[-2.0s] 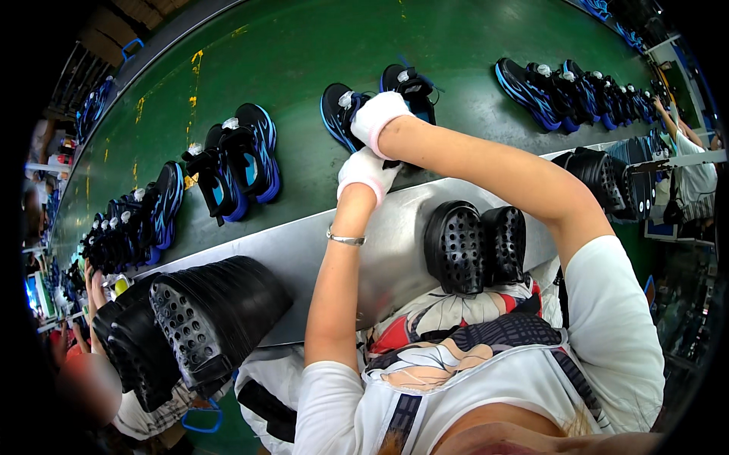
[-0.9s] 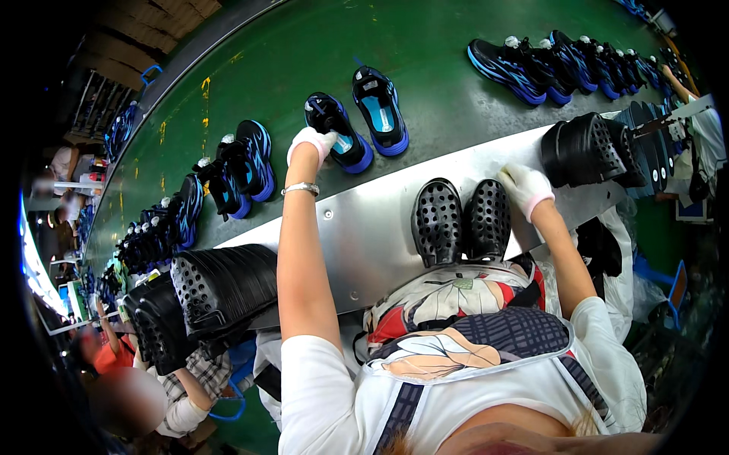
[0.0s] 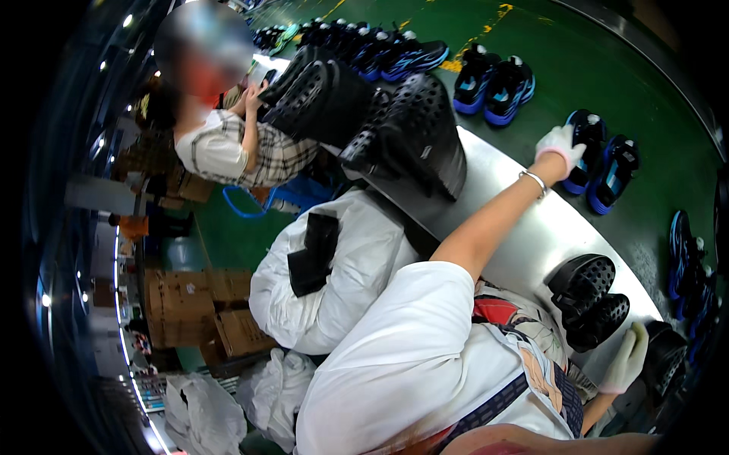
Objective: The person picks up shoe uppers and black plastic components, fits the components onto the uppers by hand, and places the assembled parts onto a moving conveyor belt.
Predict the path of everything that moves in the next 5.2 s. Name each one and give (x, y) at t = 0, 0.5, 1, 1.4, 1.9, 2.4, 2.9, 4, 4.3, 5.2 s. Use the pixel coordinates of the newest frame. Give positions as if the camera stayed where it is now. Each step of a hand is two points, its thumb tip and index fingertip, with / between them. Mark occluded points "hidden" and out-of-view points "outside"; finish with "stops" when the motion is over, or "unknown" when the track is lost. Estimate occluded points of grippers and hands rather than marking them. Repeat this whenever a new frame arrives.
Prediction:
black and blue sneaker: (582, 150) (570, 135) stops
black and blue sneaker: (613, 173) (618, 156) (617, 168) (623, 182) (620, 181) (621, 183) (621, 183) (613, 171) (611, 169) (606, 160)
black perforated plastic insert: (599, 321) (599, 321) (599, 321) (603, 317) (603, 318) (629, 314) (630, 268) (619, 205) (612, 187) hidden
left hand: (581, 149)/(570, 139) (615, 207)/(612, 199) (617, 218)/(615, 212) (620, 235)/(622, 214) (616, 237)/(620, 217) (636, 260)/(637, 240) (639, 269)/(641, 262) (602, 215)/(606, 207) (599, 212)/(604, 206) (595, 217)/(589, 211)
right hand: (628, 334)/(632, 323) (600, 342)/(614, 326) (586, 346)/(604, 332) (583, 344)/(601, 331) (585, 343)/(605, 331) (610, 352)/(634, 341) (612, 319)/(638, 296) (635, 201)/(647, 216) (622, 179)/(633, 196) (605, 193)/(606, 188)

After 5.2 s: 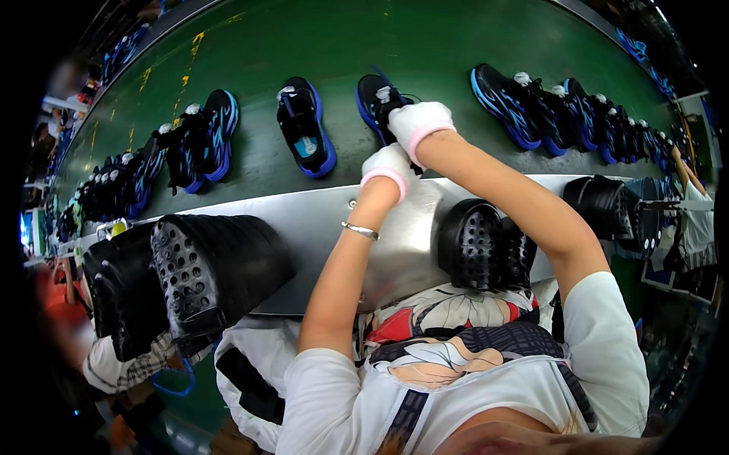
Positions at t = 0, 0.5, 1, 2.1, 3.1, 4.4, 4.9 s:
black and blue sneaker: (384, 111) (377, 120) (333, 105) (323, 119) stops
black and blue sneaker: (503, 106) (503, 106) (503, 106) (503, 106) (471, 99) (452, 120) (452, 120)
black perforated plastic insert: (473, 243) (473, 243) (473, 243) (473, 243) (473, 243) (476, 239) (488, 245)
left hand: (417, 165)/(407, 163) (416, 163)/(404, 159) (344, 136)/(335, 127) (412, 136)/(405, 105) (519, 161)/(506, 138) (425, 183)/(420, 166) (439, 182)/(437, 164)
right hand: (409, 139)/(406, 132) (410, 128)/(422, 129) (534, 193)/(533, 196) (521, 216)/(520, 211) (522, 211)/(519, 211) (485, 289)/(496, 270) (502, 293)/(516, 274)

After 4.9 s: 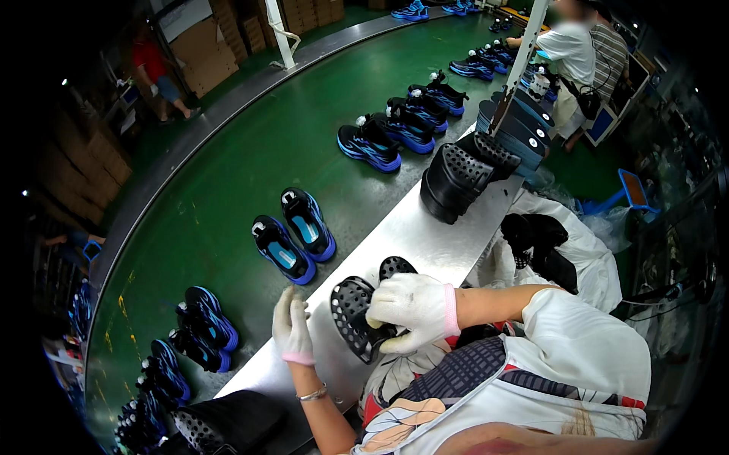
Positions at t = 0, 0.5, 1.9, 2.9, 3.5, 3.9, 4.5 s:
black and blue sneaker: (282, 248) (282, 248) (270, 249) (262, 253) (263, 255) (264, 262) (261, 267)
black perforated plastic insert: (357, 315) (310, 312) (284, 245) hidden hidden hidden hidden
black perforated plastic insert: (396, 271) (396, 271) (396, 271) (396, 271) (396, 271) (419, 287) (413, 267)
left hand: (297, 302)/(292, 289) (280, 303)/(295, 279) (309, 265)/(300, 256) (308, 273)/(296, 274) (307, 267)/(297, 269) (293, 279)/(281, 278) (293, 286)/(270, 272)
right hand: (386, 343)/(380, 322) (351, 324)/(347, 297) (282, 244)/(288, 231) (278, 265)/(275, 261) (282, 262)/(285, 255) (399, 280)/(397, 263) (434, 295)/(426, 273)

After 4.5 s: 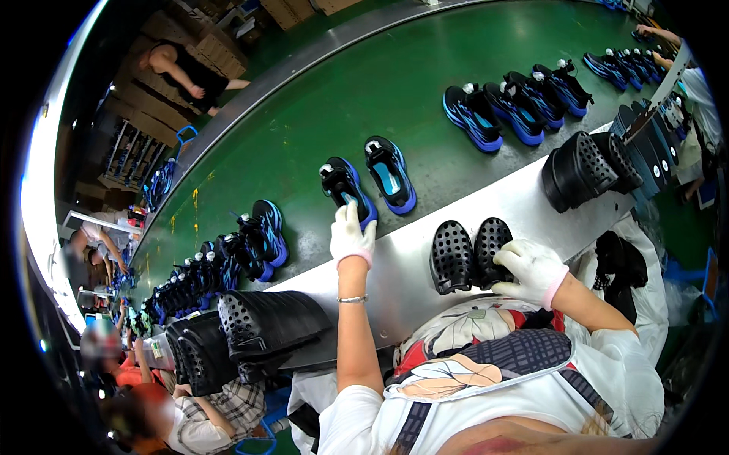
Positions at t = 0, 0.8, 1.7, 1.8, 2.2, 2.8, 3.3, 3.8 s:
black and blue sneaker: (347, 193) (333, 201) stops
black and blue sneaker: (390, 174) (390, 174) (390, 174) (390, 174) (375, 177) (368, 181) stops
black perforated plastic insert: (492, 250) (432, 251) (390, 208) (403, 197) (421, 186) (394, 180) hidden hidden
left hand: (371, 222)/(354, 201) (408, 251)/(448, 226) (390, 221)/(385, 205) (386, 222)/(376, 206) (412, 204)/(409, 198) (413, 203)/(407, 194) (420, 210)/(411, 207) (418, 211)/(408, 210)
right hand: (498, 288)/(501, 262) (458, 292)/(451, 266) (420, 231)/(438, 216) (425, 222)/(445, 210) (436, 197)/(455, 184) (392, 176)/(405, 167) (369, 179)/(382, 185) (382, 191)/(385, 189)

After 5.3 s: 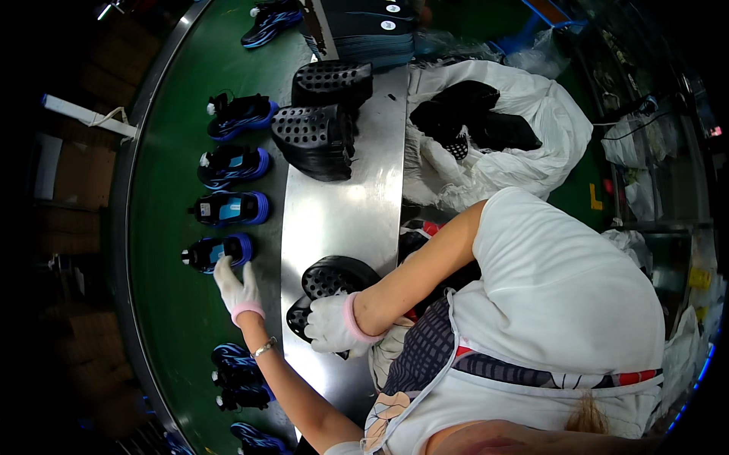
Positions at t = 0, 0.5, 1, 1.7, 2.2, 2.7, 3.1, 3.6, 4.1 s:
black and blue sneaker: (219, 253) (224, 264) (224, 317) (224, 317) (231, 300) (228, 302) (230, 308) stops
black perforated plastic insert: (310, 320) (310, 315) (276, 337) (265, 345) (253, 288) (235, 295) hidden hidden hidden
left hand: (244, 268)/(225, 255) (240, 278)/(230, 271) (230, 355)/(250, 313) (245, 354)/(243, 338) (275, 295)/(262, 293) (269, 289)/(264, 292) (277, 297)/(268, 295) (273, 295)/(269, 297) (270, 299)/(267, 299)
right hand: (353, 352)/(331, 337) (350, 352)/(327, 336) (311, 359)/(287, 341) (289, 352)/(289, 329) (243, 296)/(241, 269) (237, 295)/(238, 279) (256, 301)/(253, 295) (241, 310)/(241, 304) (233, 315)/(233, 310)

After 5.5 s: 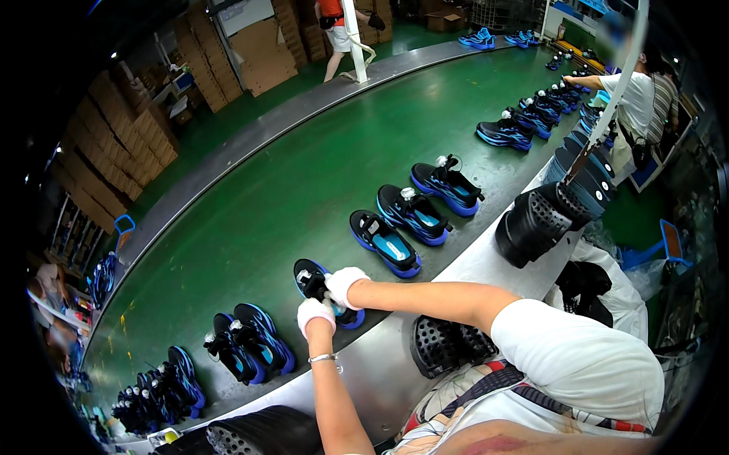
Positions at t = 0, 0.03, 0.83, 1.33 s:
right hand: (328, 293)/(333, 284) (328, 294)/(332, 284) (350, 302)/(354, 289) (481, 287)/(479, 285)

